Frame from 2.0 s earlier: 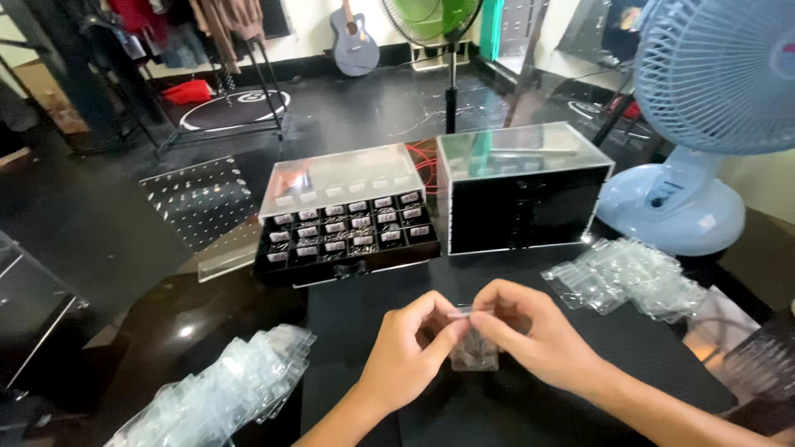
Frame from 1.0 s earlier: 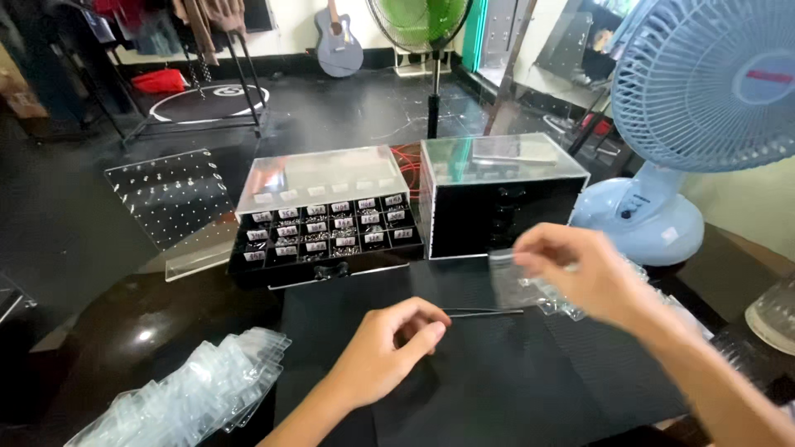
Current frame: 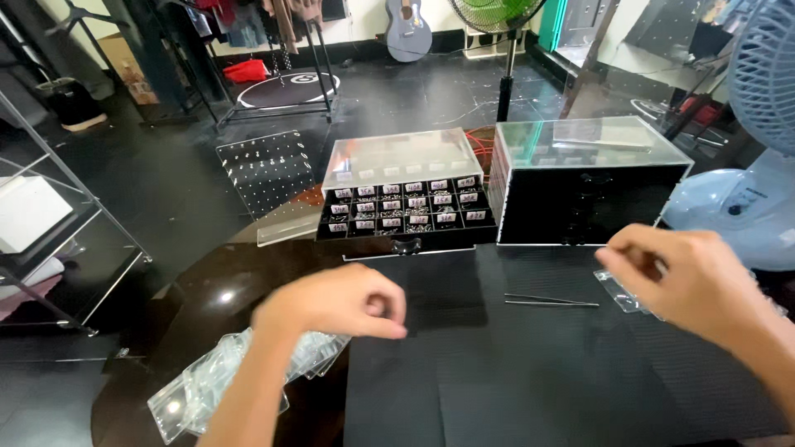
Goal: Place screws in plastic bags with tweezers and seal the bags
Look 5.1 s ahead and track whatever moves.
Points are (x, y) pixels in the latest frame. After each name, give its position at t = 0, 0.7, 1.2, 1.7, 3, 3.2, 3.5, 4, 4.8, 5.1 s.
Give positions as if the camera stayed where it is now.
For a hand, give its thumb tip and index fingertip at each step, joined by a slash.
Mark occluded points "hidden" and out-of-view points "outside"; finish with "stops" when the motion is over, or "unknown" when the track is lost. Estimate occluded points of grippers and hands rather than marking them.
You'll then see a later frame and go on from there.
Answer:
metal tweezers: (551, 300) (551, 300) (551, 300) (551, 300) (551, 300) (540, 298) (543, 278) (446, 203) (461, 200) (516, 264)
small clear zip bag: hidden (287, 309) (295, 319) (498, 350) (493, 317) (473, 300) (468, 298) (470, 303) (455, 290) (462, 288)
left hand: (402, 335)/(390, 335) (292, 292)/(299, 294) (298, 289)/(312, 299) (528, 343)/(512, 327) (516, 326)/(515, 294) (497, 315)/(493, 275) (491, 313)/(485, 275) (491, 317)/(485, 283) (485, 298)/(473, 265) (494, 303)/(477, 267)
right hand: (606, 260)/(617, 271) (580, 286)/(588, 296) (565, 287)/(571, 299) (515, 331)/(520, 346) (529, 298)/(529, 311) (559, 302)/(559, 297) (563, 286)/(566, 284) (461, 205)/(461, 211) (484, 202)/(480, 210) (536, 267)/(531, 268)

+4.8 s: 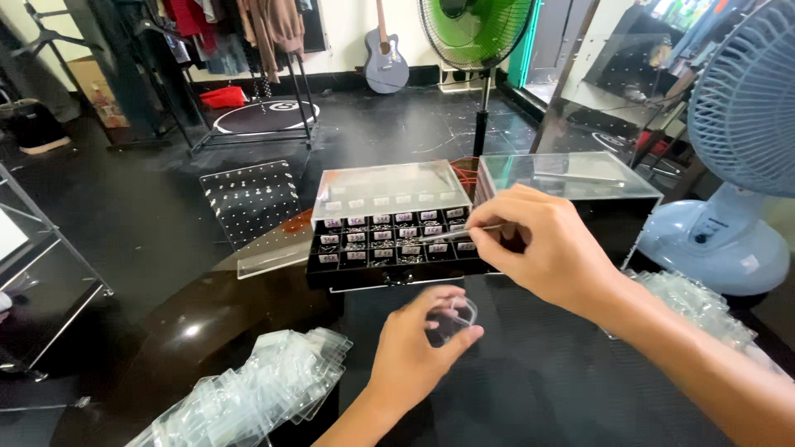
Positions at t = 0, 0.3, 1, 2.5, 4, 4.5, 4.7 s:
metal tweezers: (457, 232) (516, 294) hidden (566, 320) stops
small clear zip bag: (450, 322) (457, 320) (486, 359) hidden hidden hidden hidden
small clear zip bag: hidden hidden hidden (262, 352) (503, 375) (501, 363) (512, 363)
left hand: (481, 330)/(466, 295) (490, 335)/(471, 298) (506, 339)/(489, 358) (273, 344)/(274, 338) (511, 348)/(521, 344) (500, 340)/(492, 355) (499, 340)/(499, 354)
right hand: (478, 234)/(475, 242) (530, 298)/(525, 299) (496, 346)/(493, 358) (615, 283)/(614, 288) (515, 351)/(521, 368) (511, 358)/(519, 373) (517, 354)/(526, 366)

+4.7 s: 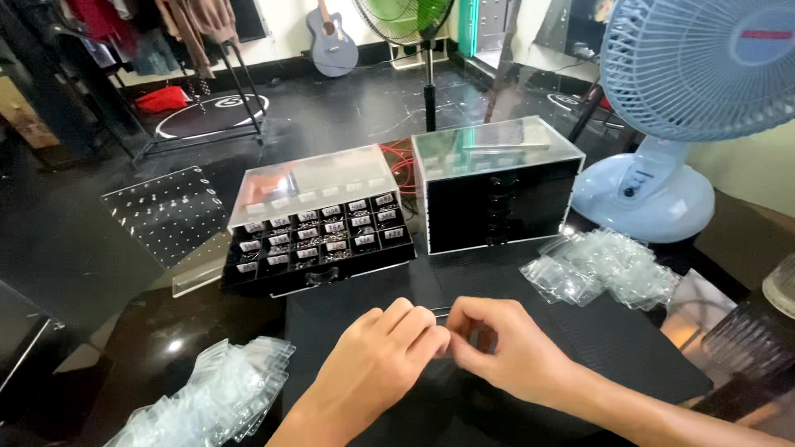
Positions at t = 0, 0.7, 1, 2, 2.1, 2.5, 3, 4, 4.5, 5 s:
metal tweezers: (442, 312) hidden hidden (413, 243) (342, 235) (301, 250) (294, 243) (459, 310) stops
small clear zip bag: (443, 351) (447, 364) (433, 344) (386, 319) (388, 319) (387, 319) (381, 313) (420, 352) (451, 351) (468, 342)
left hand: (426, 331)/(427, 346) (459, 356)/(447, 342) (451, 355)/(443, 309) (406, 324)/(398, 293) (408, 327)/(401, 296) (406, 326)/(399, 295) (402, 319)/(391, 285) (449, 346)/(408, 313) (437, 330)/(430, 343) (435, 329)/(438, 349)
right hand: (452, 340)/(458, 351) (451, 345)/(453, 353) (450, 337)/(445, 340) (474, 240)/(461, 234) (416, 224)/(405, 219) (363, 221)/(369, 232) (351, 216)/(361, 223) (448, 311)/(441, 319) (443, 321)/(451, 329) (462, 316)/(463, 318)

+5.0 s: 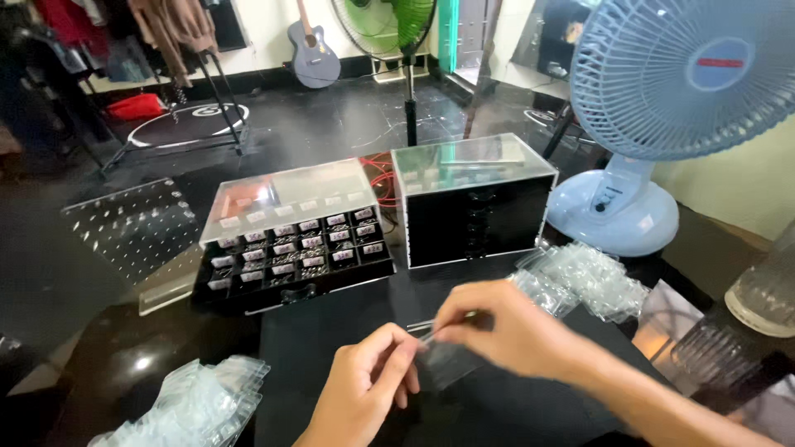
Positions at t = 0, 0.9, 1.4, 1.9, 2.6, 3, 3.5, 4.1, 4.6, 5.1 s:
metal tweezers: (424, 325) (424, 325) (424, 325) (424, 325) (424, 325) (424, 325) (441, 291) (271, 264) (277, 266) (281, 266)
small clear zip bag: hidden (167, 389) (382, 418) (427, 387) (427, 392) (402, 361) (369, 332) (376, 338) stops
left hand: (414, 347)/(417, 367) (167, 378)/(165, 380) (408, 398)/(390, 370) (416, 371)/(408, 371) (440, 380)/(422, 373) (420, 369)/(411, 338) (388, 341)/(382, 324) (391, 350)/(379, 335) stops
right hand: (442, 332)/(443, 334) (512, 287)/(525, 291) (430, 359)/(422, 387) (417, 372)/(427, 379) (434, 375)/(435, 386) (435, 326)/(439, 335) (483, 286)/(474, 281) (347, 246)/(340, 246) (346, 249)/(340, 250) (339, 249)/(337, 252)

